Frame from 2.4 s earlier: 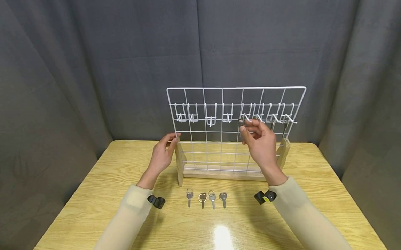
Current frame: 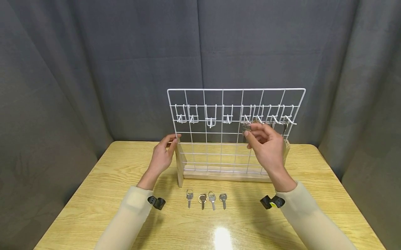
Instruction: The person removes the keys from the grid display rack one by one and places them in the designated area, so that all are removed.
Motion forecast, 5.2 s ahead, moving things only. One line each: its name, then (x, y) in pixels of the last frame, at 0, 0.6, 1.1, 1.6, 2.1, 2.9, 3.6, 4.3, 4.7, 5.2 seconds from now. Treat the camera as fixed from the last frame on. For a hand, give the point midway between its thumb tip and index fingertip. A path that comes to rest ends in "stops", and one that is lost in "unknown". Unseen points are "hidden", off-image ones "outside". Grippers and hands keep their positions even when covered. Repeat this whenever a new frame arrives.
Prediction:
silver key with ring: (246, 129) (247, 135) (247, 138) (244, 146) (240, 154) (239, 167) (237, 175) (235, 183) (234, 188) (234, 195)
right hand: (245, 130) (247, 132) (247, 135) (243, 142) (240, 150) (238, 162) (236, 169) (235, 177) (235, 182) (234, 187)

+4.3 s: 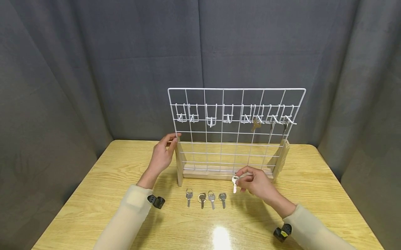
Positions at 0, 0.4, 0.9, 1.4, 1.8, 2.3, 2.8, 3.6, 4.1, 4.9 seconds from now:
silver key with ring: (235, 183) (234, 188) (233, 194) (233, 197) stops
right hand: (235, 177) (234, 181) (234, 186) (233, 190) (233, 191) (234, 192) (234, 191) (238, 178) (241, 171) (243, 160)

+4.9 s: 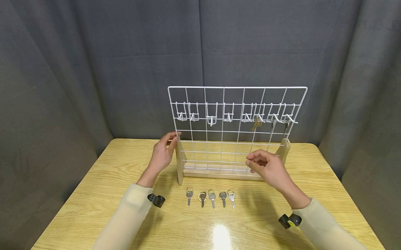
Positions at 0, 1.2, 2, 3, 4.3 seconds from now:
silver key with ring: (257, 124) (257, 124) (257, 124) (257, 124) (262, 132)
right hand: (244, 159) (253, 138) (258, 128) (254, 126) (260, 131)

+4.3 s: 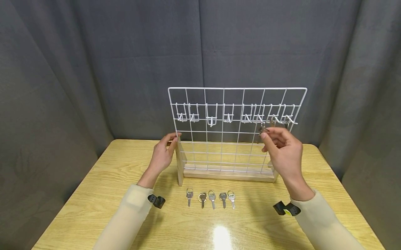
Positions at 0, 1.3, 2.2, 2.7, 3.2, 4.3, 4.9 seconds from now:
silver key with ring: (262, 133) (256, 150) (252, 162) (250, 168) (246, 177) (242, 191) (242, 196)
right hand: (260, 132) (256, 145) (251, 158) (249, 163) (246, 171) (242, 183) (242, 189)

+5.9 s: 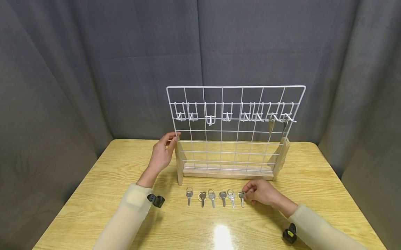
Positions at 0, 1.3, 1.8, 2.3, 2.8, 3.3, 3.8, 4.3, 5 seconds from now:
right hand: (241, 191) (245, 178) (248, 172) (253, 161) (256, 154) (263, 145) (267, 135) (268, 130) (266, 126)

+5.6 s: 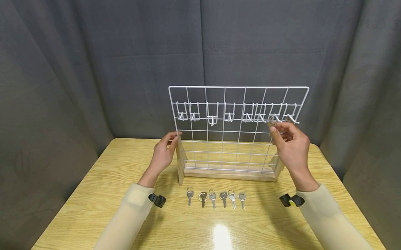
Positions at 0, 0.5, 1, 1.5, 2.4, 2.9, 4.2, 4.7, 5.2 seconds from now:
silver key with ring: (272, 126) (275, 128) (277, 131) (275, 137) (267, 150) (263, 158) (258, 173) (256, 178) (254, 185)
right hand: (268, 127) (270, 128) (274, 130) (274, 134) (266, 146) (262, 154) (256, 167) (255, 172) (253, 179)

